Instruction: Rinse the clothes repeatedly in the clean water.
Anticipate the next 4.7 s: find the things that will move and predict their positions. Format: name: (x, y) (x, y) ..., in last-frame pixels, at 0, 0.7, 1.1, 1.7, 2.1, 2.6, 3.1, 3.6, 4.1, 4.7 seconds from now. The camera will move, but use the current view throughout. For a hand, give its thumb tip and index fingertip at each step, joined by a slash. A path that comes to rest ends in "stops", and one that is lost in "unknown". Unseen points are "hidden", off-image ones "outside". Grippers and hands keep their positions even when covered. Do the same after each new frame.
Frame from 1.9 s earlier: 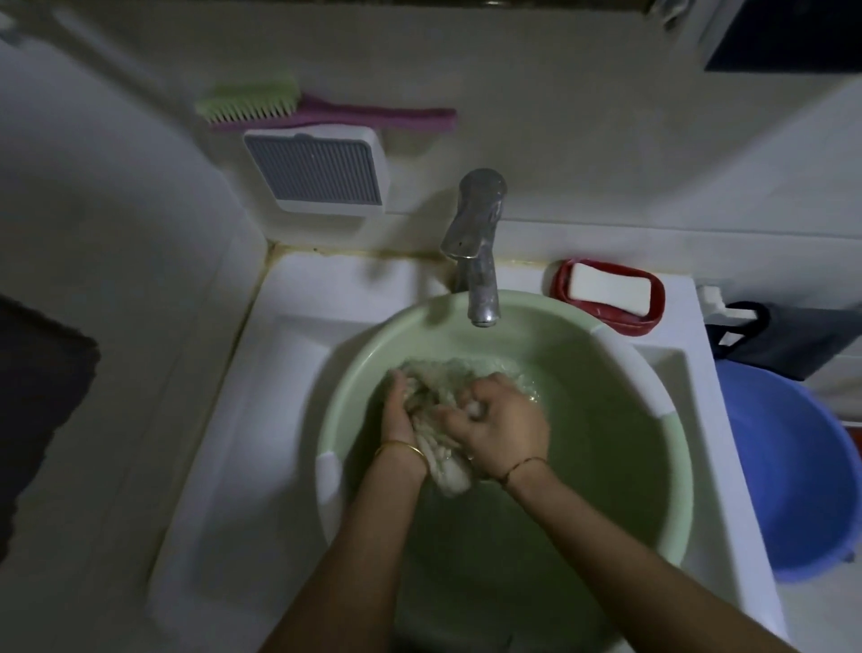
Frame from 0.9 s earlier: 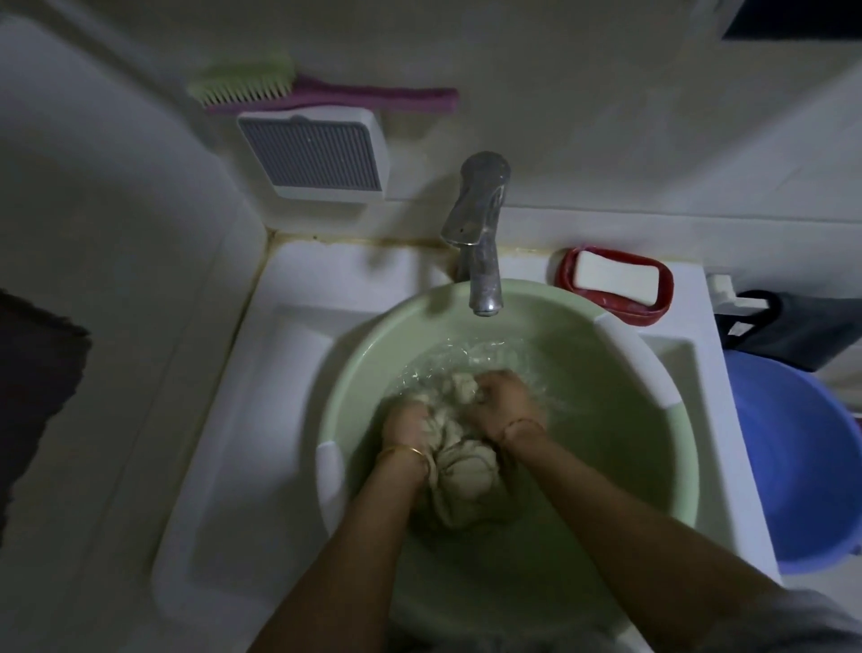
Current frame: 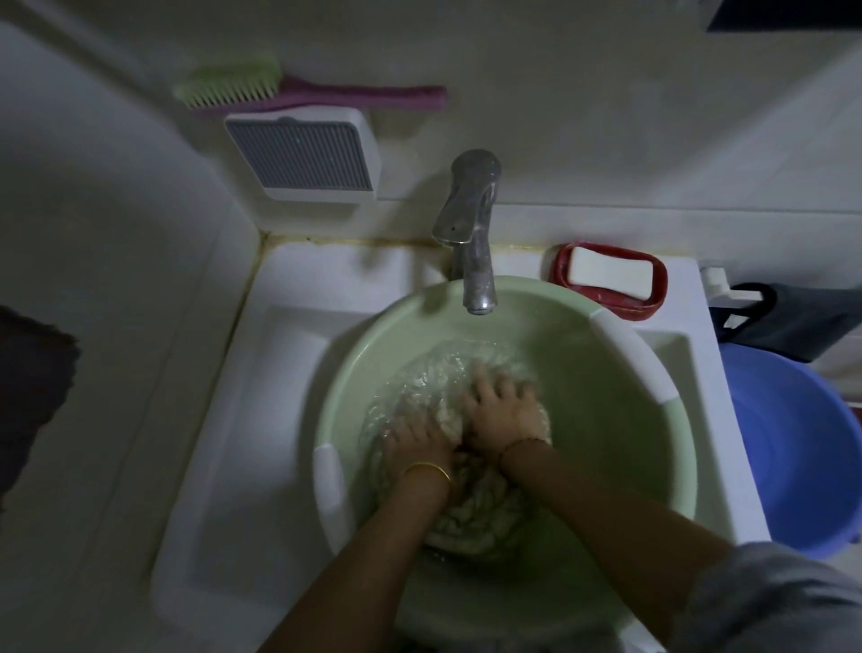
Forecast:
cream garment with green pattern: (465, 478) (473, 449) (473, 486) (481, 462) (477, 468) (487, 488) (476, 475) (469, 490) (486, 458) (477, 467)
left hand: (458, 466)/(425, 400) (417, 354)/(412, 362) (428, 409)/(425, 394) (451, 409)/(449, 417) (439, 407)/(448, 367) (484, 381)/(504, 392) (451, 431)/(459, 432) (449, 396)/(474, 389) (485, 419)/(469, 368) (497, 401)/(492, 379)
right hand: (468, 422)/(463, 384) (534, 371)/(530, 356) (473, 417)/(477, 380) (510, 377)/(519, 368) (500, 403)/(516, 364) (478, 366)/(478, 384) (475, 420)/(479, 381) (449, 376)/(452, 388) (512, 397)/(538, 373) (505, 404)/(506, 392)

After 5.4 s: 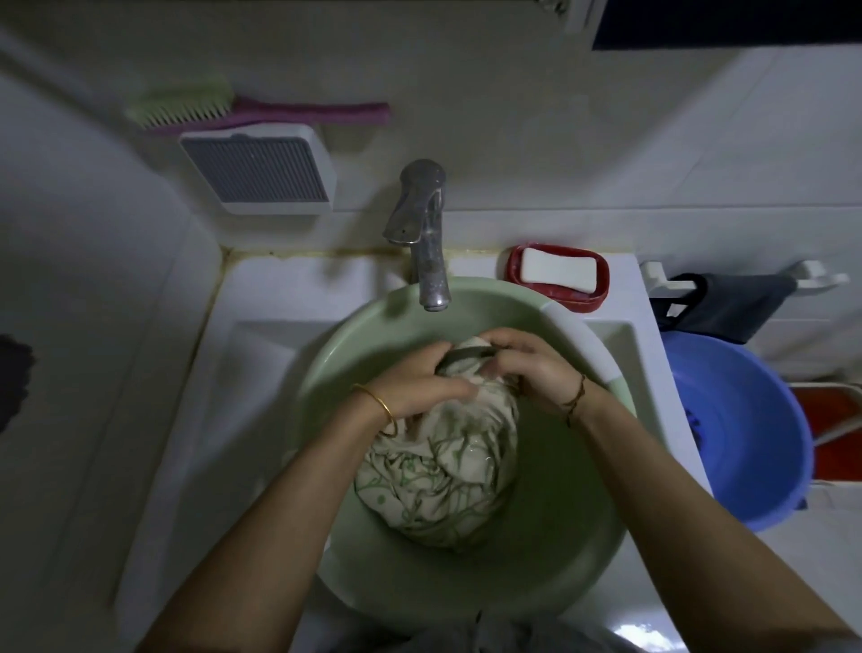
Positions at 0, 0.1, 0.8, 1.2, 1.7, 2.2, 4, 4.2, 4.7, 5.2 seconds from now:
cream garment with green pattern: (442, 451) (433, 450) (429, 431) (438, 446) (434, 459) (430, 465) (435, 467) (431, 474) (438, 464) (456, 445)
left hand: (482, 393)/(478, 362) (468, 368)/(460, 355) (436, 351)/(443, 345) (479, 410)/(472, 395) (411, 406)/(406, 393) (442, 369)/(450, 370) (461, 373)/(459, 386) (433, 410)/(426, 389) (466, 405)/(447, 373) (444, 425)/(425, 384)
right hand: (477, 379)/(459, 359) (463, 383)/(472, 362) (463, 433)/(462, 405) (480, 360)/(476, 357) (456, 414)/(460, 378) (463, 388)/(457, 394) (488, 360)/(496, 362) (445, 421)/(442, 389) (467, 420)/(460, 393) (506, 376)/(511, 369)

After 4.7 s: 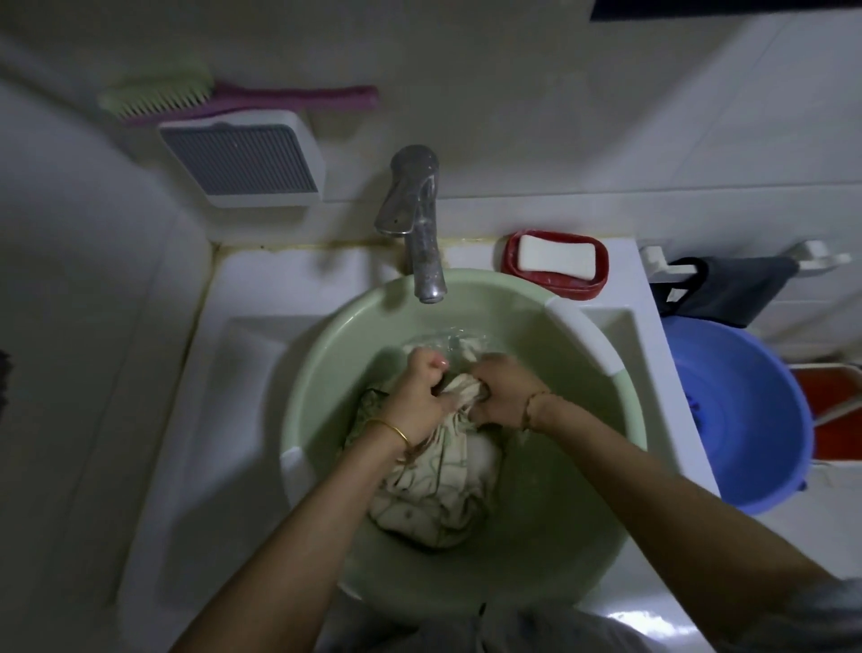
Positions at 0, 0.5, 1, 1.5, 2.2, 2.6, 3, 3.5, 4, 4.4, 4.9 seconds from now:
cream garment with green pattern: (438, 458) (456, 439) (445, 442) (455, 432) (459, 455) (465, 451) (454, 455) (477, 460) (453, 464) (443, 463) (459, 462)
left hand: (464, 398)/(445, 365) (443, 419)/(422, 377) (392, 383)/(376, 367) (399, 424)/(391, 366) (427, 442)/(404, 404) (419, 409)/(423, 369) (405, 405)/(393, 366) unknown
right hand: (466, 412)/(459, 385) (504, 367)/(510, 361) (520, 363)/(521, 345) (502, 397)/(502, 367) (509, 391)/(494, 372) (477, 377)/(462, 337) (452, 403)/(445, 370) (398, 383)/(405, 391) (436, 404)/(443, 358) (427, 386)/(420, 387) (448, 335)/(462, 336)

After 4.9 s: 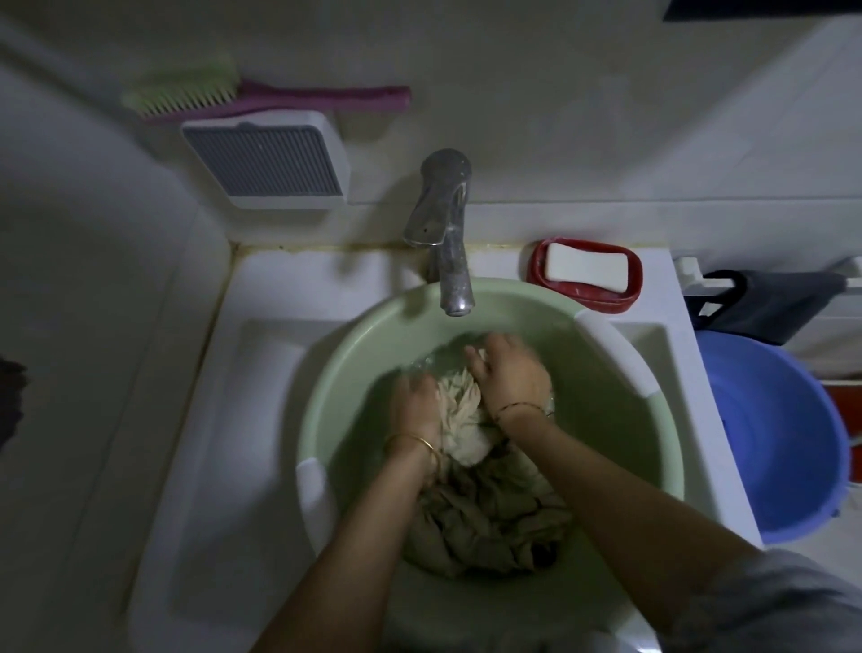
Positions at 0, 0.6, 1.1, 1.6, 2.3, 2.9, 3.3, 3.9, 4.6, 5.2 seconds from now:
cream garment with green pattern: (478, 478) (474, 479) (450, 447) (474, 449) (447, 458) (464, 454) (462, 433) (471, 436) (473, 434) (483, 454)
left hand: (425, 372)/(436, 386) (434, 467)/(433, 398) (409, 337)/(457, 353) (455, 408)/(419, 365) (414, 366)/(443, 376) (441, 372)/(419, 370) (446, 455)/(439, 405) (418, 450)/(421, 425) (462, 550)/(447, 477) (409, 371)/(393, 382)
right hand: (470, 345)/(484, 346) (481, 438)/(488, 379) (400, 406)/(437, 436) (482, 397)/(502, 352) (441, 390)/(448, 404) (492, 375)/(505, 359) (476, 481)/(468, 422) (522, 483)/(510, 458) (498, 516)/(498, 494) (548, 380)/(545, 356)

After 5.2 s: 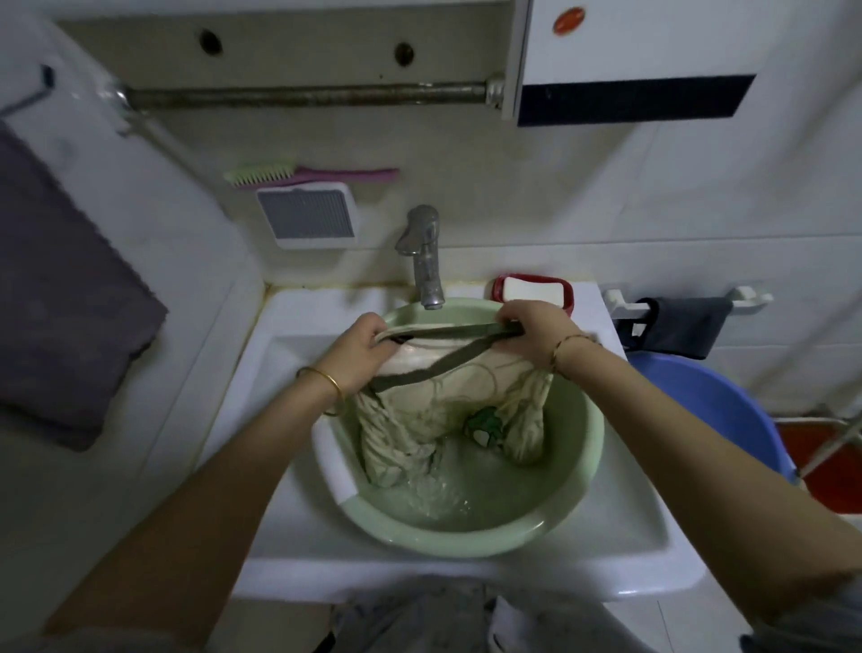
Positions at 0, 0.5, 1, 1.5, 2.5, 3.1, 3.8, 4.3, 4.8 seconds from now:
cream garment with green pattern: (451, 397) (444, 366) (451, 352) (453, 274) (501, 357) (453, 365) (466, 363) (473, 356) (472, 366)
left hand: (398, 340)/(386, 340) (342, 294)/(341, 288) (454, 201)/(447, 183) (485, 394)/(437, 316) (499, 325)/(516, 300) (418, 345)/(455, 345) (444, 341)/(451, 327) (456, 318)/(473, 324) (464, 325)/(497, 335)
right hand: (493, 340)/(492, 327) (542, 272)/(527, 267) (479, 232)/(488, 249) (468, 122)/(466, 139) (469, 354)/(433, 379) (476, 335)/(445, 348) (496, 329)/(463, 371) (500, 313)/(469, 345) (486, 330)/(495, 338)

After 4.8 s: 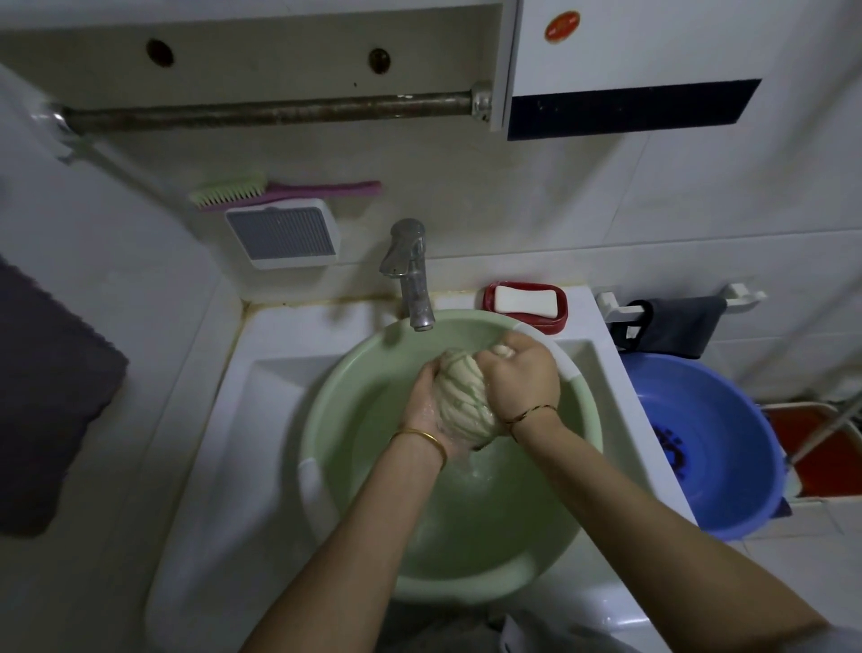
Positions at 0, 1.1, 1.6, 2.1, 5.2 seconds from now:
cream garment with green pattern: (469, 394) (428, 364) (427, 357) (427, 351) hidden
right hand: (481, 355)/(491, 365) (395, 373)/(394, 383) unknown

